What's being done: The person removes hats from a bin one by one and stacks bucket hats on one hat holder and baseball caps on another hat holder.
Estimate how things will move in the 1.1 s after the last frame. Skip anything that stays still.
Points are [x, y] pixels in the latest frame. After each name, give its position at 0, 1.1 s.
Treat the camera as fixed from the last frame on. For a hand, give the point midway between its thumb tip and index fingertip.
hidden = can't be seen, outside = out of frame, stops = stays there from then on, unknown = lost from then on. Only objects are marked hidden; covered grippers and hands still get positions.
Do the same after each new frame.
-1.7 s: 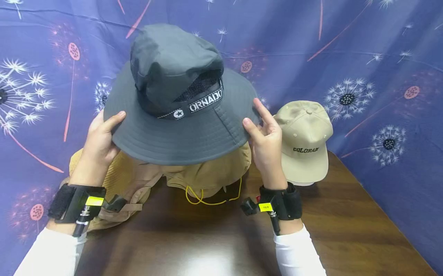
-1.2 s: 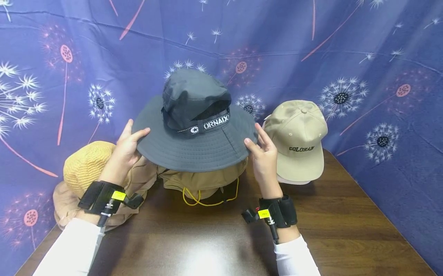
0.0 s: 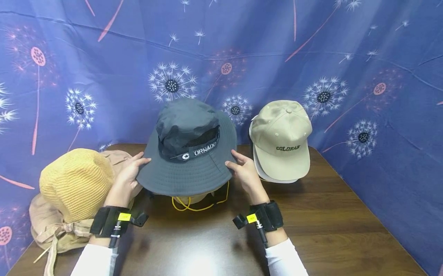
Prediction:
left hand: [149, 155] [135, 153]

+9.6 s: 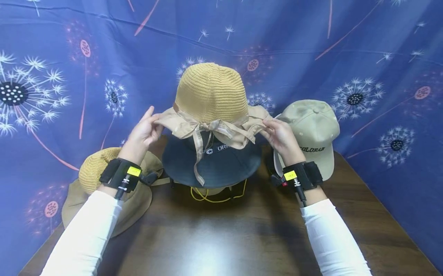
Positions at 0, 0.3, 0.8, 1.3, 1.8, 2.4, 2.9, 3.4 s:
straw hat with beige brim and ribbon bow: [212, 106] [211, 114] [212, 128] stops
left hand: [159, 110] [170, 129] [174, 138] [161, 132] [136, 153] [85, 200] unknown
right hand: [268, 118] [264, 128] [257, 142] [267, 139] [243, 150] [152, 189] [143, 186] [145, 188]

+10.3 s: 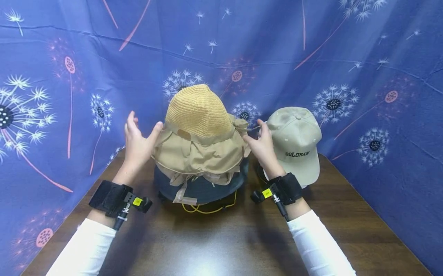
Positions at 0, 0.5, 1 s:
left hand: [151, 117] [185, 130] [181, 129]
right hand: [252, 126] [225, 128] [218, 128]

